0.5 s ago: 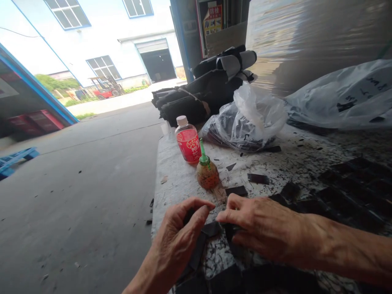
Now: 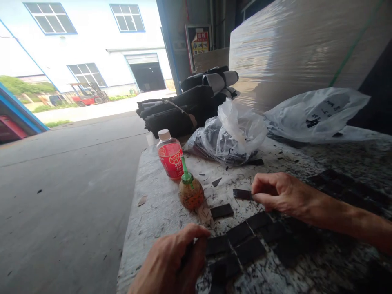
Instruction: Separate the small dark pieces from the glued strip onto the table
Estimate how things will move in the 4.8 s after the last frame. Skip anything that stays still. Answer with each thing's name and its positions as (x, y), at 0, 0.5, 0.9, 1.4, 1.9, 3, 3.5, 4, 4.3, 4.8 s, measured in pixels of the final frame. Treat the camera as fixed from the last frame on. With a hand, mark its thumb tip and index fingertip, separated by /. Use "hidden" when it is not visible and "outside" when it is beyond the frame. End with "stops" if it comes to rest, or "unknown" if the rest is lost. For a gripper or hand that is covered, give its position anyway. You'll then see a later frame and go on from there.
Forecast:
left hand: (205, 238)/(211, 248) (195, 207)/(200, 208) (184, 246)/(192, 246) (215, 215)/(226, 212) (228, 225)/(239, 197) (228, 221)/(237, 197) (225, 216)/(236, 197) (225, 218)/(235, 198) (226, 216)/(236, 197) (228, 216)/(237, 201)
right hand: (256, 198)/(257, 204) (233, 248)/(221, 244) (229, 257)/(226, 258) (246, 190)/(245, 191) (248, 189)/(241, 192) (247, 190)/(241, 192) (249, 189)/(242, 190) (256, 182)/(246, 182) (248, 186)/(250, 191) (251, 186)/(252, 191)

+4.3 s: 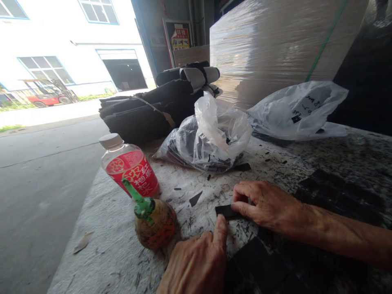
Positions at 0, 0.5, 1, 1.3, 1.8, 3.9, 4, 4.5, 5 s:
left hand: (208, 253)/(221, 218) (210, 252)/(223, 224) (211, 253)/(223, 231) (203, 244)/(220, 216) (195, 241)/(212, 238) (202, 244)/(223, 221) (201, 244)/(222, 218) (197, 257)/(221, 224) (205, 257)/(225, 230)
right hand: (235, 204)/(238, 209) (239, 203)/(241, 209) (245, 215)/(226, 219) (250, 219)/(227, 223) (247, 221)/(226, 221) (265, 206)/(236, 211) (260, 210)/(234, 214) (253, 216)/(233, 220) (250, 222)/(228, 219)

